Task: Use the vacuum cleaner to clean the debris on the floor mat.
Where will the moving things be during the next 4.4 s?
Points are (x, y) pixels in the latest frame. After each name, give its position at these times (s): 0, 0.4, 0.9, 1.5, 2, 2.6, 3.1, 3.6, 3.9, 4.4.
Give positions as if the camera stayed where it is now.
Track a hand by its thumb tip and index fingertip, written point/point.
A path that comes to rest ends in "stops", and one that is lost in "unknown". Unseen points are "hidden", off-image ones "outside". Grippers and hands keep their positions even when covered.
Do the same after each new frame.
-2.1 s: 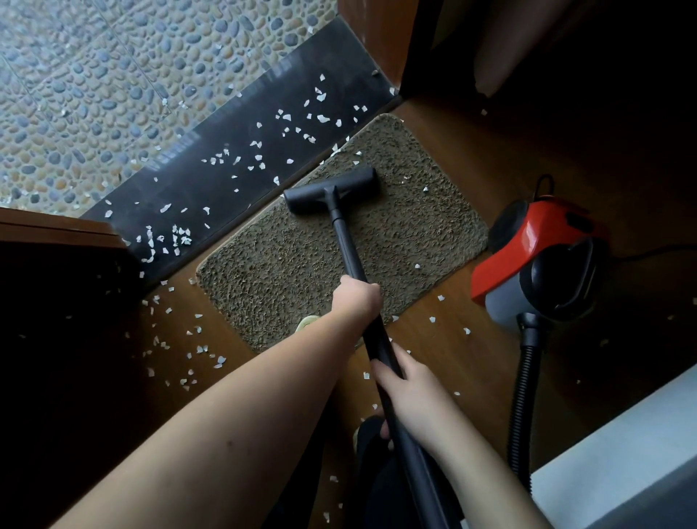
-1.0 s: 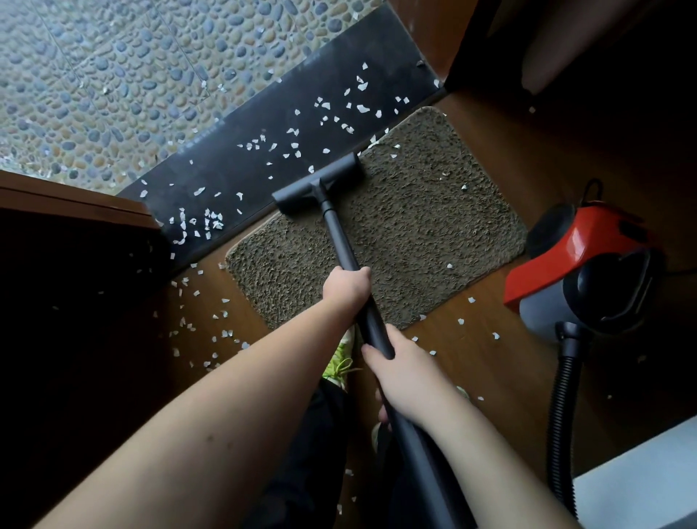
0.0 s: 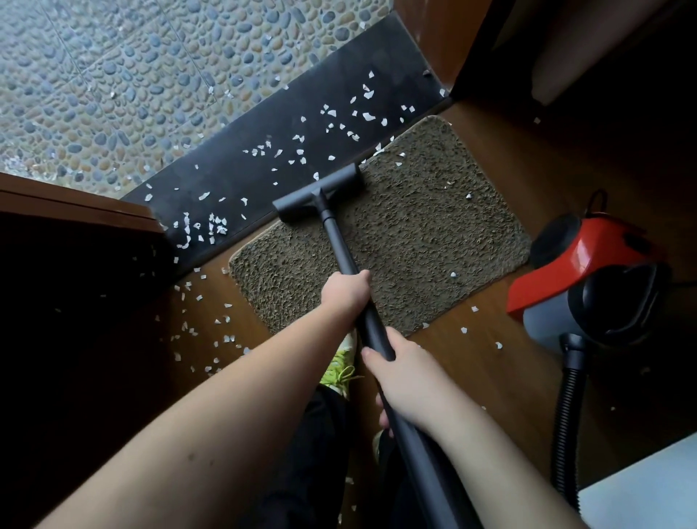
black vacuum wand with floor nozzle and hose: (347, 264) (340, 258) (366, 308) (386, 267) (360, 308) (383, 295) (413, 250) (422, 254) (429, 249) (417, 206)
left hand: (371, 272)/(359, 284) (368, 263)/(354, 276) (390, 324)/(375, 326) (405, 282)/(390, 286) (377, 320)/(366, 325) (400, 309)/(388, 310) (425, 262)/(410, 265) (434, 267)/(419, 270) (439, 265)/(425, 268) (430, 220)/(415, 227)
right hand: (363, 349)/(368, 324) (357, 339)/(358, 331) (393, 419)/(403, 378) (406, 368)/(416, 332) (377, 417)/(389, 380) (399, 406)/(405, 374) (428, 337)/(426, 335) (439, 350)/(444, 325) (448, 344)/(459, 321) (428, 279)/(429, 287)

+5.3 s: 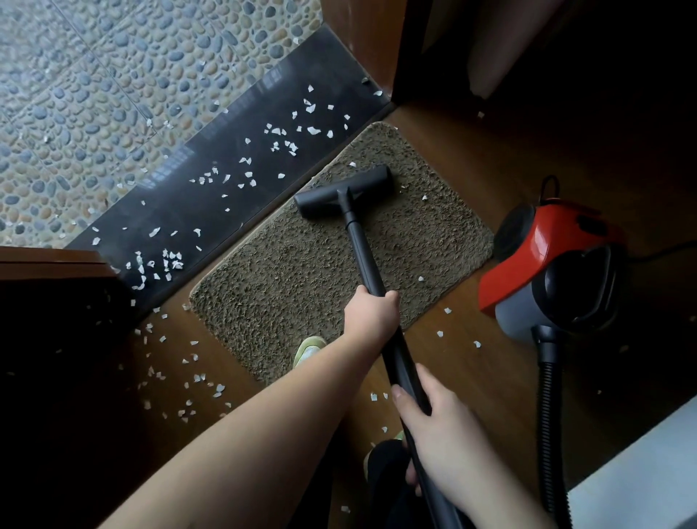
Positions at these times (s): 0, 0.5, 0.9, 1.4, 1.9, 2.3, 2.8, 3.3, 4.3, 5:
black vacuum wand with floor nozzle and hose: (371, 277) (370, 268) (365, 237) (383, 274) (414, 309) (451, 304) (455, 291) (460, 297) (433, 272) (429, 319)
left hand: (389, 290)/(378, 294) (398, 281)/(387, 288) (391, 247)/(376, 255) (401, 285)/(387, 289) (429, 324)/(418, 326) (459, 322)/(444, 319) (457, 305)/(435, 300) (461, 311)/(440, 304) (442, 286)/(418, 288) (441, 332)/(422, 331)
right hand: (387, 380)/(410, 350) (384, 380)/(408, 346) (375, 324)/(378, 328) (400, 382)/(412, 347) (434, 431)/(452, 388) (468, 423)/(465, 395) (465, 393)/(459, 394) (474, 396)/(465, 398) (437, 361)/(430, 359) (440, 444)/(449, 404)

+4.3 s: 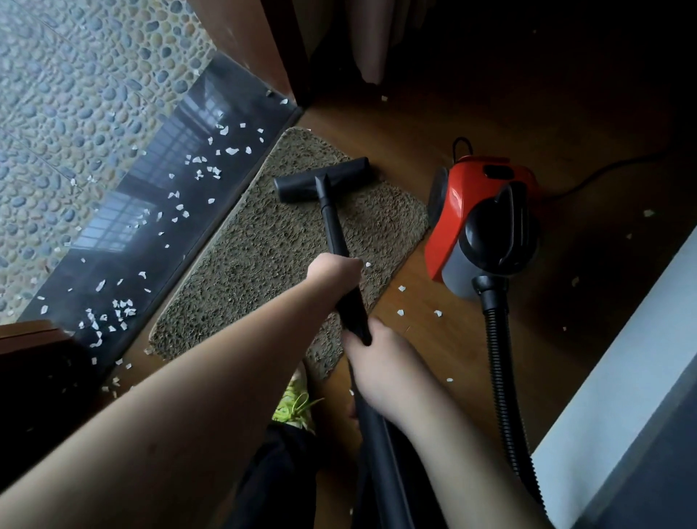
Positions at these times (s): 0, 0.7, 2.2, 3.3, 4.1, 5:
black vacuum wand with floor nozzle and hose: (339, 248) (345, 293) (389, 367) (332, 314) (314, 260) (320, 257)
left hand: (361, 260)/(345, 269) (368, 304)/(355, 309) (405, 377)/(387, 370) (355, 317)/(343, 320) (345, 273)/(330, 283) (352, 270)/(337, 277)
right hand: (343, 326)/(343, 328) (355, 403)/(369, 366) (388, 501)/(399, 460) (329, 424)/(329, 400) (301, 343)/(306, 344) (316, 345)/(314, 345)

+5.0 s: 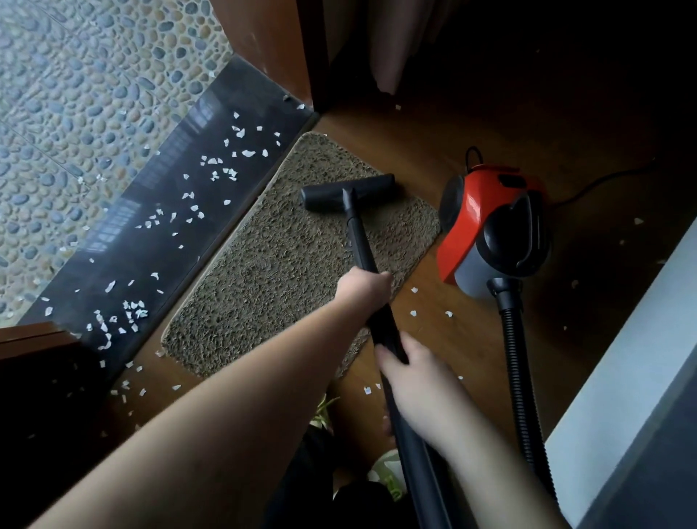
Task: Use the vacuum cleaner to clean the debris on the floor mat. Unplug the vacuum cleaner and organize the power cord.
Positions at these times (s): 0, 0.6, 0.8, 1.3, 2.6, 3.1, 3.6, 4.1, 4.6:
black vacuum wand with floor nozzle and hose: (365, 260) (372, 314) (368, 304) (360, 270) (394, 258) (424, 269) (429, 267) (421, 274) (460, 299)
left hand: (389, 272)/(369, 278) (391, 329)/(375, 331) (390, 317)/(373, 320) (386, 283)/(371, 293) (398, 215)/(380, 228) (419, 221)/(400, 231) (421, 219)/(401, 230) (418, 226)/(404, 239) (426, 245)/(417, 256)
right hand: (378, 341)/(372, 342) (386, 414)/(402, 379) (382, 402)/(398, 372) (376, 347)/(370, 353) (522, 143)/(506, 137) (510, 182)/(507, 171) (511, 186)/(504, 175) (525, 206)/(532, 181) (558, 304)/(520, 341)

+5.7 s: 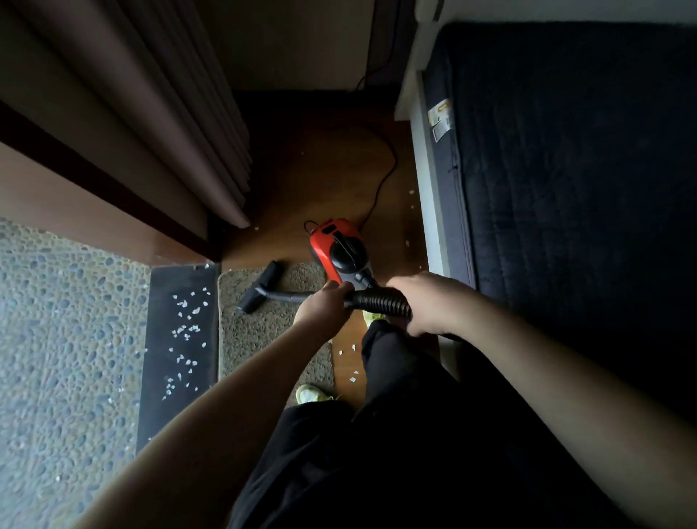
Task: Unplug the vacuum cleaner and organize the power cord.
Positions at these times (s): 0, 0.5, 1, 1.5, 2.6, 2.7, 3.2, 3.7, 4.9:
black vacuum wand with floor nozzle and hose: (305, 298) (296, 232) (293, 187) (281, 154) (311, 24) (319, 16) outside outside outside
red canister vacuum cleaner: (341, 251) (361, 229) (380, 174) (348, 146) (361, 61) (365, 56) (374, 30) outside (335, 189)
black power cord with plug: (393, 161) (393, 161) (393, 161) (393, 161) (393, 161) (393, 161) (393, 161) (393, 161) outside
left hand: (350, 306)/(351, 290) (306, 239)/(304, 224) (296, 176)/(287, 171) (287, 138)/(278, 138) (314, 18)/(297, 15) outside/(305, 0) outside outside outside
right hand: (408, 328)/(389, 292) (418, 227)/(438, 206) (395, 87)/(394, 67) (358, 27)/(349, 10) outside outside outside outside outside

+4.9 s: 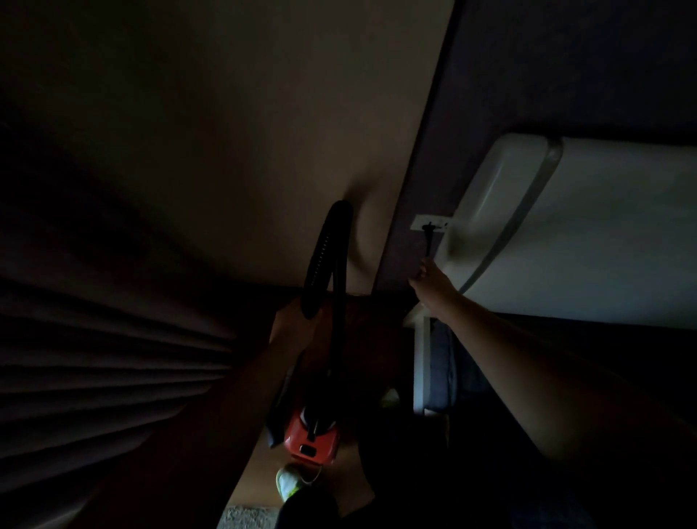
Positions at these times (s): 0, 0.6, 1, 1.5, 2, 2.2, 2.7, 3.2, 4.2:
black vacuum wand with floor nozzle and hose: (305, 322) (313, 323) (319, 323) (284, 330) (316, 321) (340, 316) (376, 304) (379, 310) (338, 336)
black power cord with plug: (426, 260) (421, 278) (418, 290) (413, 306) (421, 395) (451, 414) (489, 387) (491, 383) (436, 356)

